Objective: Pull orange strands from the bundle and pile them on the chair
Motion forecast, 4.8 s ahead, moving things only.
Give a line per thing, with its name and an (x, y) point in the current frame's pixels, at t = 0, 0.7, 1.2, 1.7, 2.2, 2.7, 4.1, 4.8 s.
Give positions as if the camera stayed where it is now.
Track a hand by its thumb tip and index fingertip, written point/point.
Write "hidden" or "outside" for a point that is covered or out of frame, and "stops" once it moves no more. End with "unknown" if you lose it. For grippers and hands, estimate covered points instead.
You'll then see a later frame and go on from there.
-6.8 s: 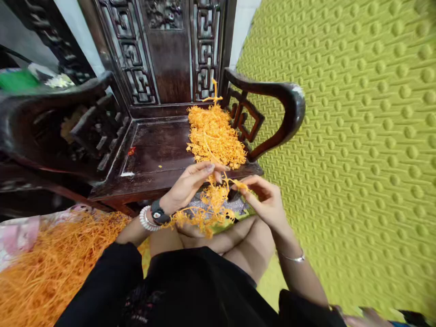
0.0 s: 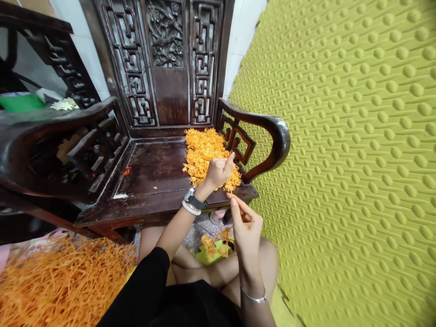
bunch of orange strands: (219, 241) (225, 224) (230, 238) (232, 228) (238, 204) (236, 237) (219, 285) outside
left hand: (235, 155)/(228, 174) (237, 131)/(236, 154) (219, 131)/(207, 143) (212, 127)/(216, 143) (242, 216)/(240, 196) (229, 230)/(231, 232) (219, 278)/(220, 275) (105, 228)/(127, 226)
right hand: (230, 199)/(227, 191) (245, 188)/(239, 181) (261, 202)/(253, 196) (263, 198)/(253, 201) (243, 197)/(241, 191) (253, 202)/(246, 198) (249, 250)/(252, 249) (260, 280)/(249, 302)

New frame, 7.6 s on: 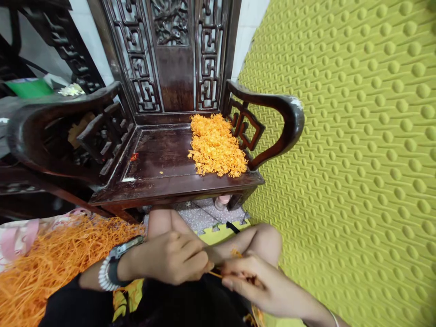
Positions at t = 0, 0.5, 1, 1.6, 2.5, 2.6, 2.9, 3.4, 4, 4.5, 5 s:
bunch of orange strands: (237, 272) (271, 250) (243, 190) (234, 207) (281, 199) (279, 207) (281, 213) (264, 211) (280, 286) (241, 240) (246, 209)
left hand: (210, 257)/(197, 255) (220, 129)/(209, 139) (254, 132)/(244, 149) (259, 160)/(235, 181) (222, 128)/(223, 130) (221, 133)/(219, 136) (222, 125)/(215, 133) (247, 128)/(255, 131) (250, 277)/(231, 268) (262, 179)/(236, 194) (229, 133)/(230, 125)
right hand: (219, 271)/(225, 287) (275, 210)/(272, 226) (254, 177)/(251, 171) (243, 193)/(238, 202) (319, 200)/(309, 210) (315, 200)/(308, 207) (304, 206)/(299, 207) (277, 205)/(274, 207) (269, 272)/(296, 298) (256, 207)/(259, 236) (267, 185)/(257, 200)

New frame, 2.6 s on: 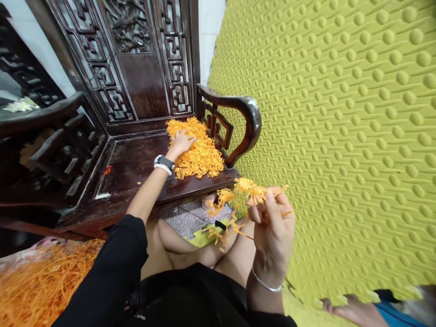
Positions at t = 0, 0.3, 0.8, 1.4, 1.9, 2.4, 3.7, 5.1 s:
bunch of orange strands: (242, 200) (244, 205) (231, 206) (246, 274) (210, 238) (217, 207) (228, 234) (154, 237)
left hand: (195, 136)/(194, 139) (195, 129)/(191, 136) (211, 130)/(221, 133) (219, 272)/(205, 267) (227, 176)/(207, 194) (202, 136)/(202, 128) (207, 138)/(207, 137) (163, 228)/(160, 205)
right hand: (267, 189)/(265, 196) (261, 196)/(258, 197) (241, 198)/(239, 201) (237, 263)/(261, 281) (221, 204)/(228, 231) (232, 181)/(227, 196) (235, 193)/(230, 207) (169, 206)/(165, 204)

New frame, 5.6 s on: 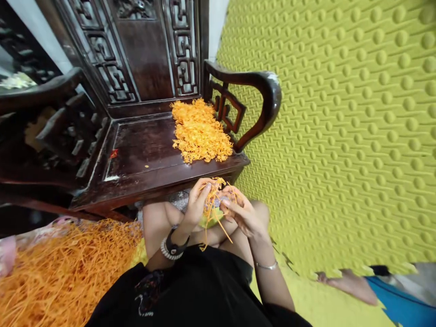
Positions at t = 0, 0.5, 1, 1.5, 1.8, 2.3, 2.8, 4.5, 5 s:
bunch of orange strands: (215, 200) (208, 214) (251, 241) (258, 199) (269, 200) (244, 227) (194, 214) (243, 170) (232, 221)
left hand: (211, 184)/(214, 184) (208, 204)/(193, 212) (169, 225)/(162, 232) (205, 133)/(207, 130) (218, 125)/(212, 118) (246, 192)/(242, 192) (204, 223)/(197, 200) (240, 172)/(243, 170) unknown
right hand: (221, 202)/(224, 193) (213, 207)/(218, 211) (253, 226)/(254, 236) (267, 196)/(257, 194) (280, 198)/(267, 194) (248, 197)/(242, 202) (188, 216)/(190, 210) (249, 171)/(244, 164) (228, 231)/(226, 237)

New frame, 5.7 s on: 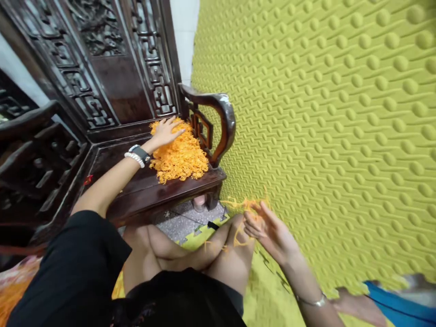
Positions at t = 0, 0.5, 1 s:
bunch of orange strands: (245, 214) (182, 215) hidden
left hand: (186, 129)/(182, 123) (183, 234)/(187, 214) outside
right hand: (259, 199)/(253, 216) (182, 213)/(175, 209) (139, 275)/(138, 268)

